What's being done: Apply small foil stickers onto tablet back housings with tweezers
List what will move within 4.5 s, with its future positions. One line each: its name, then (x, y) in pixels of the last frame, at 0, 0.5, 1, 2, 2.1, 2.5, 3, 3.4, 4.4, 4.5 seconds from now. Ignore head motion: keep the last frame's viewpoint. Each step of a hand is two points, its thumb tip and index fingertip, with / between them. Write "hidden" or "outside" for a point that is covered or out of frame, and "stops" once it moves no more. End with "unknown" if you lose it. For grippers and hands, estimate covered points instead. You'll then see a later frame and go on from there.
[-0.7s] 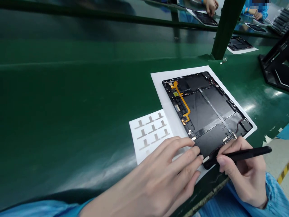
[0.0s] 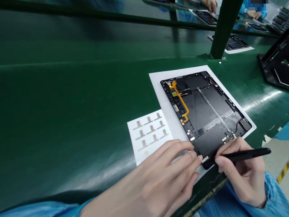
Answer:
black tweezers: (238, 156) (235, 148) (233, 150) (236, 140) (237, 140) (237, 140) (231, 143) (230, 145) (230, 143) (232, 143)
left hand: (198, 167)/(202, 166) (198, 175)/(202, 171) (198, 178)/(201, 170) (196, 171)/(205, 164) (193, 170)/(206, 163) (187, 167)/(204, 163) (187, 170)/(198, 171) (192, 168)/(204, 173) (190, 173)/(205, 176) (192, 175)/(208, 179)
right hand: (214, 158)/(218, 167) (217, 157)/(219, 157) (212, 156)/(217, 158) (219, 142)/(221, 149) (220, 142)/(222, 149) (221, 143)/(223, 148) (213, 148)/(216, 152) (210, 148)/(214, 158) (211, 147)/(215, 158) (213, 145)/(216, 157)

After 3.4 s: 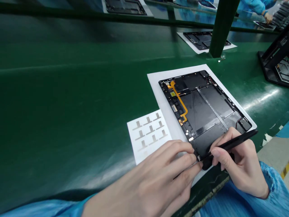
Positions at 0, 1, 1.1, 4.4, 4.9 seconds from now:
black tweezers: (229, 145) (230, 143) (231, 143) hidden (253, 116)
black tablet housing on white liner: (205, 41) (205, 41) (205, 41) (169, 36) (191, 85)
left hand: (191, 169)/(204, 173) (188, 174)/(205, 177) (191, 175)/(208, 180) (155, 20)/(159, 27) (205, 101)/(228, 126)

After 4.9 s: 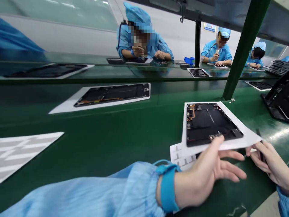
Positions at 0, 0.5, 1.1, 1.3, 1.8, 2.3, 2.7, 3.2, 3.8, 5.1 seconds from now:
black tweezers: (261, 151) (268, 142) (195, 149) (191, 149) (192, 150) (188, 149) (245, 174) (256, 199) (258, 202) (248, 190)
black tablet housing on white liner: (210, 124) (230, 149) (225, 151) stops
small foil sticker: hidden hidden hidden hidden (184, 179) (181, 176) (212, 184) (215, 196) (215, 196) (214, 191)
right hand: (249, 138)/(248, 153) (249, 147)/(253, 147) (173, 156)/(192, 166) (171, 161)/(184, 160) (184, 159)/(192, 162) (171, 160)/(185, 163) (224, 178)/(232, 182) (231, 189)/(241, 206) (230, 189)/(240, 209) (224, 191)/(230, 198)

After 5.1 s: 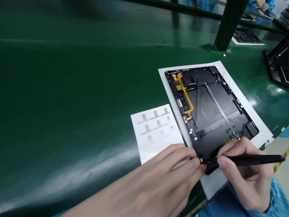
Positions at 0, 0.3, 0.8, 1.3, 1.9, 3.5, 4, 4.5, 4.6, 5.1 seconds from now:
black tweezers: (245, 160) (244, 158) (245, 157) (242, 157) (248, 170) (248, 154) (249, 148) (247, 145) (249, 147) (266, 154)
black tablet housing on white liner: (211, 114) (211, 114) (211, 114) (211, 114) (211, 114) (211, 114) (211, 114) (211, 114) (216, 115) (144, 63)
right hand: (215, 160)/(223, 170) (216, 155)/(224, 168) (219, 153)/(227, 168) (217, 150)/(227, 169) (215, 162)/(224, 175) (222, 156)/(229, 165) (228, 148)/(233, 157) (226, 144)/(227, 153) (228, 146)/(229, 155) (246, 149)/(245, 158)

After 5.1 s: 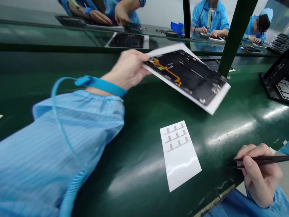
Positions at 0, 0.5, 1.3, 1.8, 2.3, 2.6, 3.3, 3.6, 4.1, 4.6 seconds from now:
black tweezers: (261, 160) (251, 149) (185, 68) (182, 66) (229, 100) (263, 138) (185, 122) (193, 123) stops
black tablet housing on white liner: (169, 94) (123, 62) (49, 67) stops
black tablet housing on white liner: (214, 64) (214, 64) (203, 65) (202, 66) (192, 91) (220, 122) (212, 130) stops
white sheet of foil stickers: (179, 154) (179, 154) (179, 154) (179, 154) (179, 154) (179, 154) (177, 165) stops
right hand: (244, 157)/(243, 164) (236, 146)/(232, 158) (184, 72)/(187, 69) (179, 68)/(181, 63) (221, 99)/(222, 102) (257, 136)/(252, 136) (164, 130)/(182, 132) (180, 129)/(186, 134) (182, 129)/(187, 132) (182, 129)/(187, 131)

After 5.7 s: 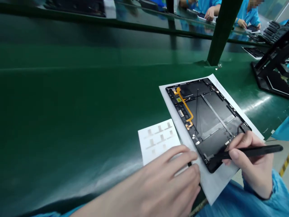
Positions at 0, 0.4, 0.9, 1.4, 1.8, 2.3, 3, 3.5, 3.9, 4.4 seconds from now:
black tweezers: (247, 152) (248, 156) (248, 158) (248, 158) (247, 158) (246, 158) (240, 152) stops
small foil sticker: (207, 157) (207, 162) (207, 165) (207, 164) (207, 164) (205, 163) stops
left hand: (200, 184)/(196, 187) (203, 173)/(206, 170) (199, 178)/(203, 176) (200, 179)/(204, 176) (197, 181)/(203, 180) (201, 175)/(206, 177) (202, 176)/(200, 189) (203, 179)/(200, 191) (204, 179)/(200, 191) (203, 181)/(198, 190)
right hand: (225, 149)/(236, 158) (225, 153)/(235, 159) (223, 155)/(233, 166) (221, 154)/(231, 167) (222, 154)/(233, 169) (221, 154)/(232, 168) (216, 152)/(225, 161) (216, 149)/(225, 160) (216, 150)/(225, 160) (216, 151)/(225, 163)

